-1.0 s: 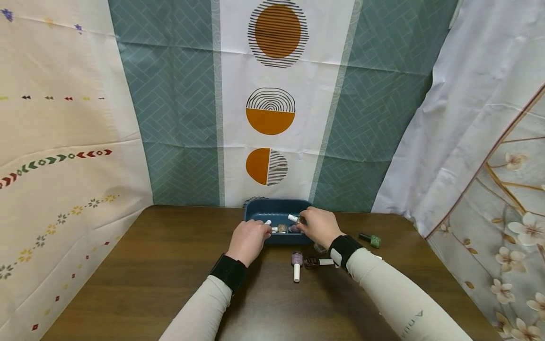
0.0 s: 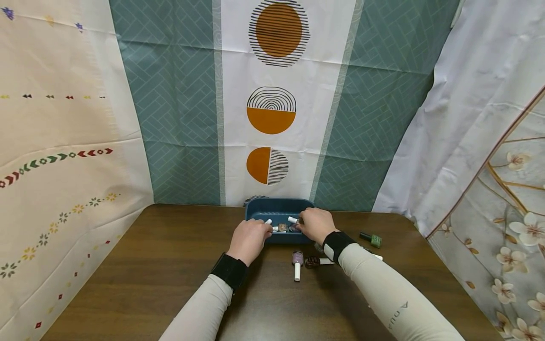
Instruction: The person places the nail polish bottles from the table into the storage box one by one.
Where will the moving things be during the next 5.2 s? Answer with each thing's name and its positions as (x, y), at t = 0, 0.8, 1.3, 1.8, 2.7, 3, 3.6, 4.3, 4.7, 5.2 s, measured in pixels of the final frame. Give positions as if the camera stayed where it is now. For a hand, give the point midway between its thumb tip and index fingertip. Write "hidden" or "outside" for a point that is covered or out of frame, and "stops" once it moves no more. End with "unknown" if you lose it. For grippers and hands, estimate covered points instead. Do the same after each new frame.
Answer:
right hand: (297, 228) (296, 232) (296, 232) (296, 231) (292, 220) (294, 220) (297, 229) (301, 247) (303, 256) (307, 265)

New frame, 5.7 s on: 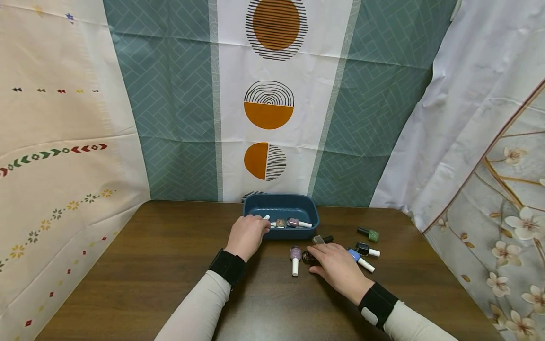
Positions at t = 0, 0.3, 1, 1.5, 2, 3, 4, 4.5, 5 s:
dark brown nail polish bottle with white cap: (309, 257) (309, 257) (308, 257) (308, 257) (308, 259) (309, 256) (310, 232) (305, 221) (303, 216)
right hand: (307, 260) (308, 260) (307, 259) (307, 259) (307, 262) (308, 259) (308, 235) (304, 223) (300, 219)

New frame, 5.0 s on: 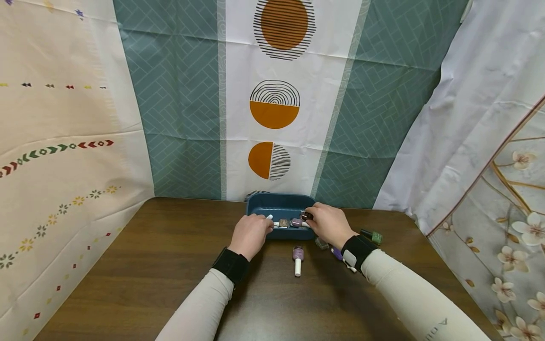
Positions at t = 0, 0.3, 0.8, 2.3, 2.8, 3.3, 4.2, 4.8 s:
dark brown nail polish bottle with white cap: (307, 216) (304, 217) (300, 219) (295, 222) (295, 222) (299, 225) stops
right hand: (304, 219) (302, 219) (298, 222) (294, 225) (294, 224) (296, 218) (298, 223) (293, 235)

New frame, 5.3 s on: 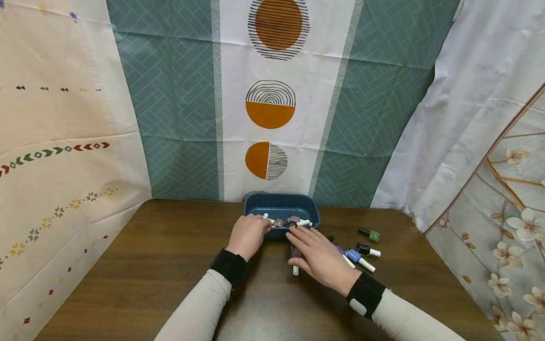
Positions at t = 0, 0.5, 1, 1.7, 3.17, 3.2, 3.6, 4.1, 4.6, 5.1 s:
mauve nail polish bottle with white cap: (295, 260) (295, 260) (295, 260) (295, 260) (296, 261) (296, 261) (296, 261) (297, 261) (297, 257) (299, 245)
right hand: (286, 249) (285, 261) stops

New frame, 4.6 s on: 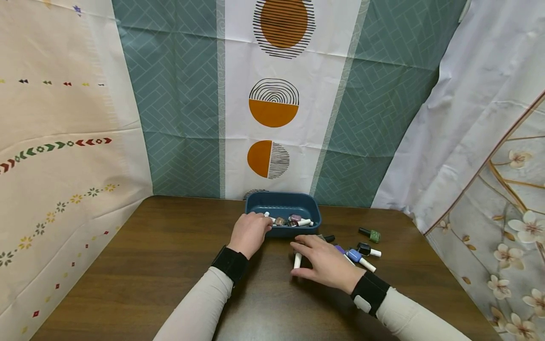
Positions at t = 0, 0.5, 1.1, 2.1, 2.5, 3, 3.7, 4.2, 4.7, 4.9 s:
mauve nail polish bottle with white cap: (299, 256) (301, 244) (301, 224) (297, 212) stops
right hand: (289, 258) (291, 246) (292, 227) (290, 213) (288, 214) (287, 215) (288, 217) (288, 217) (288, 213) (287, 209)

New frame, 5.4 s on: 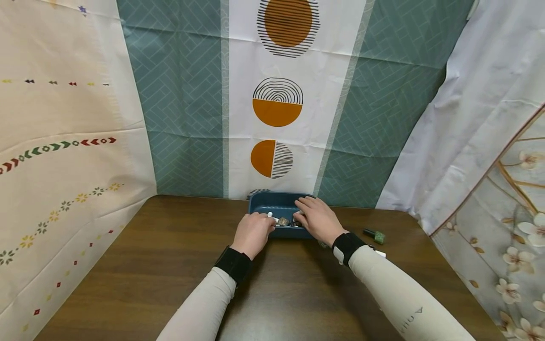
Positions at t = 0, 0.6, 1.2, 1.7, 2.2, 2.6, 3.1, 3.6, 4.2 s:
right hand: (293, 211) (298, 218) (309, 225) (322, 231) (331, 240) (333, 246) (336, 249) stops

